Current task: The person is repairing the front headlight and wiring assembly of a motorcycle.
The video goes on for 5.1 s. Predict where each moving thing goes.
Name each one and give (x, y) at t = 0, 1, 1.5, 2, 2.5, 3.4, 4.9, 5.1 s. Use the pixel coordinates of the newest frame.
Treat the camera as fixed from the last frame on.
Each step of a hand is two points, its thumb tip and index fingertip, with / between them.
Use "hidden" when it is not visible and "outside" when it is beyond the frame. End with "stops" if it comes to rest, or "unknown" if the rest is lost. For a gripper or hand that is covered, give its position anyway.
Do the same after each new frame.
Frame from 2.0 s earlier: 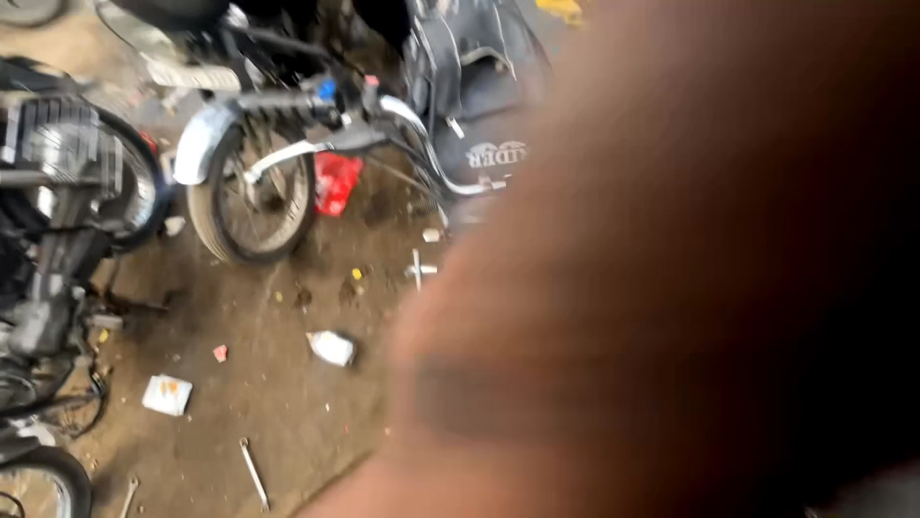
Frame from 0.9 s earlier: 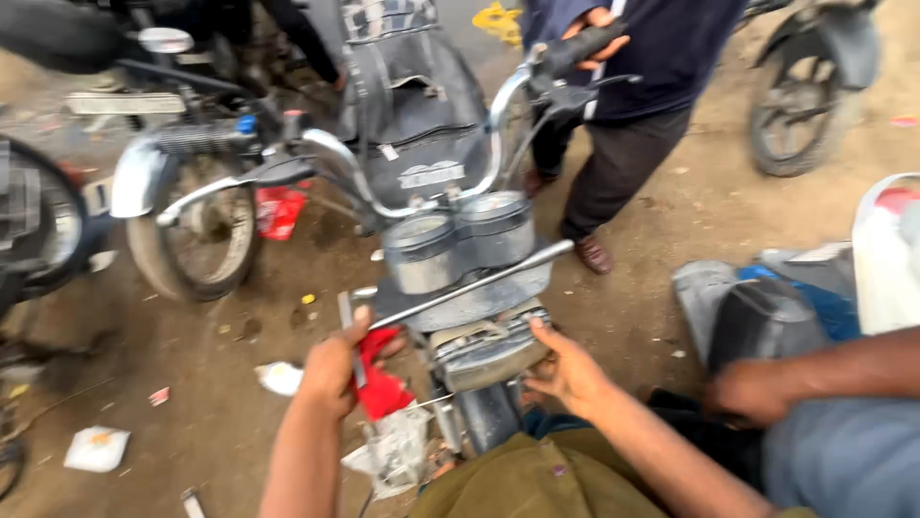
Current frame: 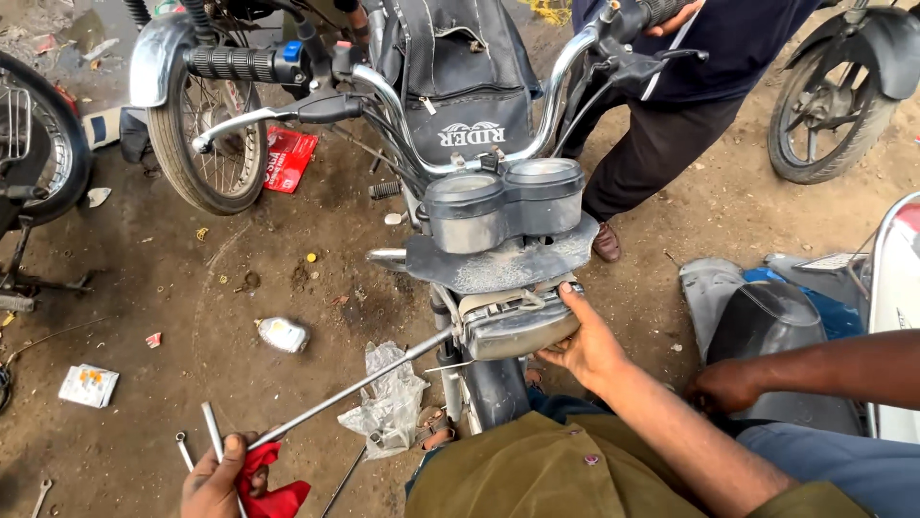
T-handle socket wrench: (338, 394) (350, 354) (354, 326) (358, 328) (358, 323) (367, 351) hidden (359, 345)
red cloth: (273, 486) (258, 450) (239, 409) (240, 388) (257, 378) (263, 420) hidden (214, 391)
motorcycle headlight assembly: (520, 322) (534, 307) (533, 307) (536, 309) (529, 301) (554, 314) (531, 326) (532, 329)
left hand: (234, 434)/(254, 439) (230, 389)/(247, 397) (231, 337)/(225, 360) (197, 355)/(224, 364) (228, 370)/(213, 373) (221, 389)/(251, 374) unknown

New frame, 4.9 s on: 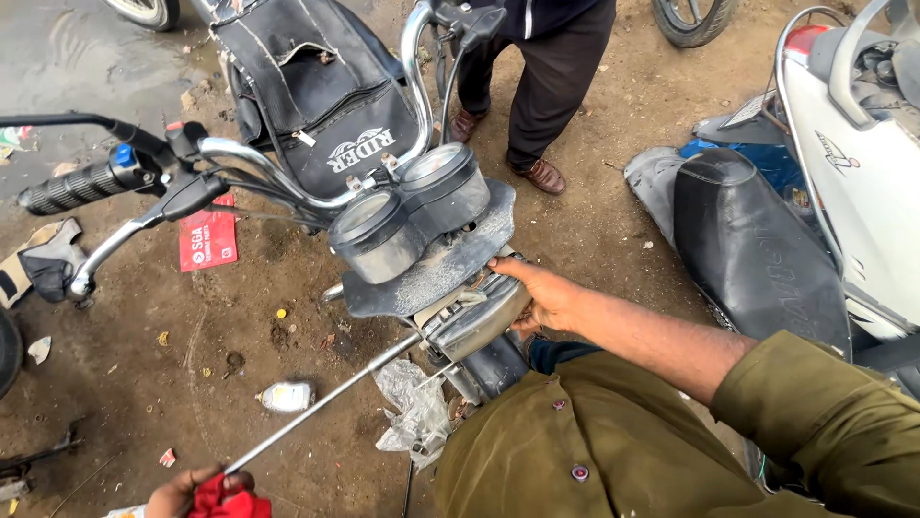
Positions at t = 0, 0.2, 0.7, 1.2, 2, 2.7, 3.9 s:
T-handle socket wrench: hidden (324, 410) (327, 415) (326, 416) (282, 481) (730, 302) (635, 221)
red cloth: hidden (227, 497) (256, 507) outside outside (473, 418) (509, 361)
motorcycle headlight assembly: (476, 315) (479, 318) (477, 323) (480, 312) (505, 308) (488, 308) (488, 297)
right hand: (495, 264)/(490, 276) (498, 263)/(492, 277) (498, 269)/(491, 283) (498, 261)/(492, 276) (492, 409)/(450, 358) (736, 320)/(728, 317) (710, 199)/(687, 206)

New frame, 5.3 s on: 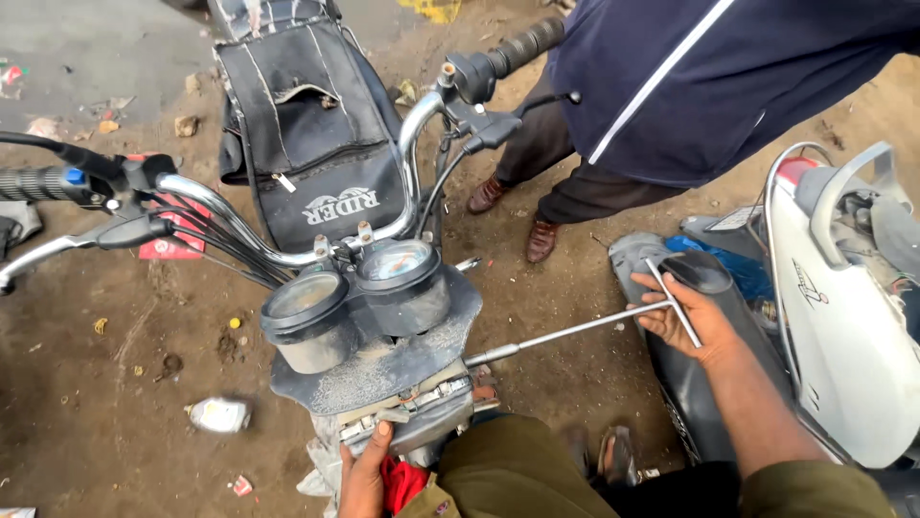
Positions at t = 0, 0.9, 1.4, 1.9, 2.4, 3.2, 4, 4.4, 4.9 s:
T-handle socket wrench: (571, 331) (570, 338) (572, 335) (571, 325) (566, 326) (562, 321) (562, 332) (562, 331) (607, 324)
red cloth: (404, 482) (386, 485) (405, 488) (391, 486) (400, 477) (395, 475) (387, 477) (389, 473) (372, 488)
left hand: (380, 424)/(362, 412) (362, 422)/(358, 408) (379, 426)/(366, 408) (354, 392)/(387, 398) (345, 394)/(381, 388) (340, 398)/(378, 391) (339, 397)/(378, 390) (334, 393)/(373, 383) (333, 410)/(369, 416)
right hand: (668, 277)/(637, 278) (668, 294)/(667, 310) (680, 292)/(653, 320) (672, 272)/(644, 302) (665, 266)/(642, 299) (645, 272)/(632, 295) (661, 271)/(647, 304) (653, 272)/(651, 313) (678, 292)/(685, 319)

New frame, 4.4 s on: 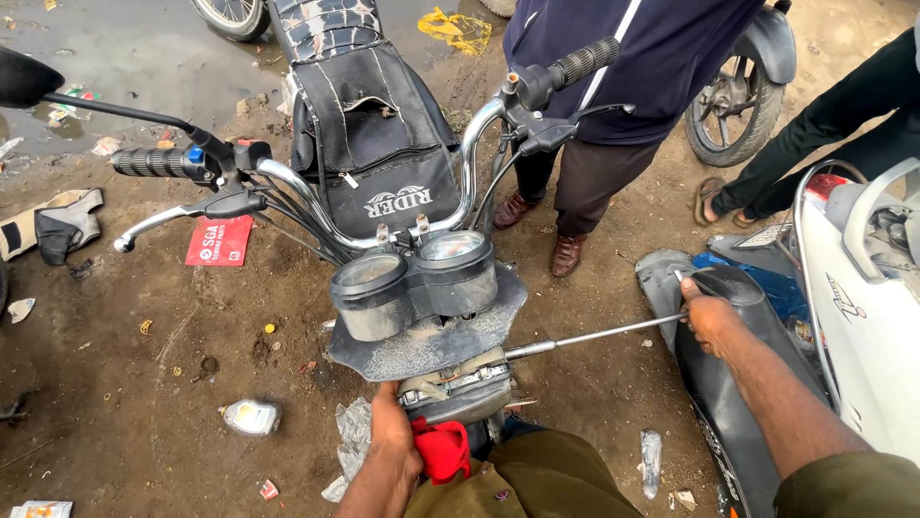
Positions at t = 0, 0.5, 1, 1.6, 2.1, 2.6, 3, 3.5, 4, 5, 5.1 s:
T-handle socket wrench: (597, 334) (641, 327) (602, 377) (518, 365) (513, 369) (514, 368) (581, 387) (581, 436) (562, 393) (502, 367) (503, 366)
red cloth: (443, 448) (423, 465) (436, 456) (419, 456) (421, 444) (420, 453) (362, 499) (356, 486) (356, 441) (412, 463) (414, 461)
motorcycle headlight assembly: (456, 393) (451, 396) (451, 395) (452, 397) (446, 395) (449, 395) (456, 398) (456, 398) (456, 398) (440, 403) (440, 400)
left hand: (394, 370)/(427, 365) (390, 388)/(419, 399) (400, 372)/(427, 381) (396, 361)/(434, 375) (391, 362)/(427, 362) (390, 368)/(421, 376) (329, 418)/(341, 427) (368, 418)/(365, 419) (348, 368)/(359, 376) (395, 380)/(372, 365) (395, 379)/(373, 367)
right hand: (685, 277)/(684, 316) (710, 295)/(717, 323) (587, 343)/(585, 373) (491, 339)/(466, 356) (483, 338)/(459, 352) (498, 339)/(478, 354) (602, 372)/(603, 389) (620, 398)/(596, 401) (555, 362)/(535, 368) (480, 347)/(463, 353) (481, 346)/(464, 352)

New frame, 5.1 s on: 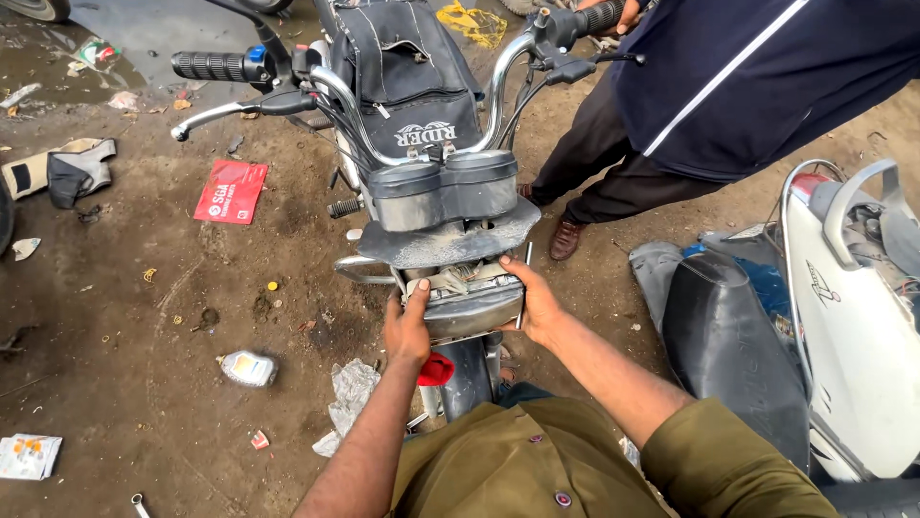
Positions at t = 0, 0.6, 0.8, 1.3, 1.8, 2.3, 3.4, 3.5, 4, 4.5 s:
T-handle socket wrench: (525, 283) (527, 287) (528, 286) (611, 283) (629, 278) (615, 254) (601, 266) (600, 265) (597, 267) (613, 245)
red cloth: (434, 368) (438, 368) (435, 370) (459, 371) (459, 370) (436, 372) (391, 349) (388, 353) (392, 341) (398, 322)
motorcycle headlight assembly: (467, 302) (471, 300) (471, 300) (478, 296) (486, 291) (476, 305) (465, 319) (464, 321) (471, 308) (472, 277)
left hand: (424, 285)/(398, 285) (423, 282)/(397, 301) (425, 284)/(399, 301) (419, 281)/(424, 311) (417, 283)/(423, 316) (415, 308)/(394, 304) (418, 360)/(402, 341) (415, 359)/(401, 336) (421, 347)/(410, 324) (431, 323)/(406, 300)
right hand: (507, 259)/(486, 274) (509, 257)/(487, 273) (519, 253)/(495, 272) (662, 272)/(656, 294) (724, 249)/(701, 271) (708, 203)/(681, 222) (695, 204)/(662, 236) (694, 202)/(662, 235) (690, 197)/(668, 235) (702, 193)/(688, 219)

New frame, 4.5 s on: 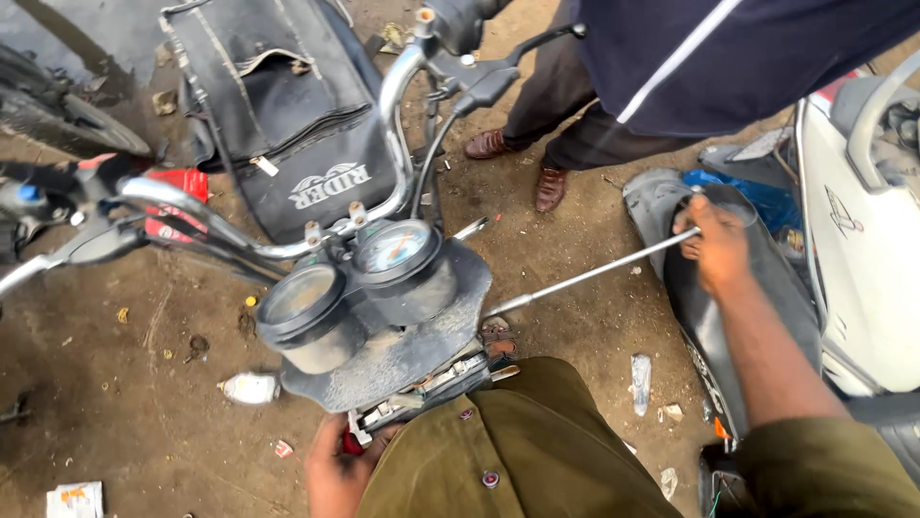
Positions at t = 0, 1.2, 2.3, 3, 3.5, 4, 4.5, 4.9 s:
T-handle socket wrench: (592, 272) outside outside outside (272, 459) (272, 456) (264, 459) (272, 457)
red cloth: (352, 442) outside (328, 388) (426, 308) stops
motorcycle headlight assembly: (421, 394) hidden (404, 419) (404, 419) (442, 377) (456, 368) (453, 359) (450, 356)
left hand: (391, 429)/(358, 403) outside/(292, 487) outside outside (135, 496)/(128, 517) (143, 490)/outside (130, 513)/outside (148, 515)/outside
right hand: (697, 203)/(681, 233) outside/(289, 501) (381, 400)/(351, 385) (502, 341)/(510, 297) (499, 309)/(484, 312) (511, 305)/(496, 317) (514, 309)/(498, 320) (513, 302)/(495, 309)

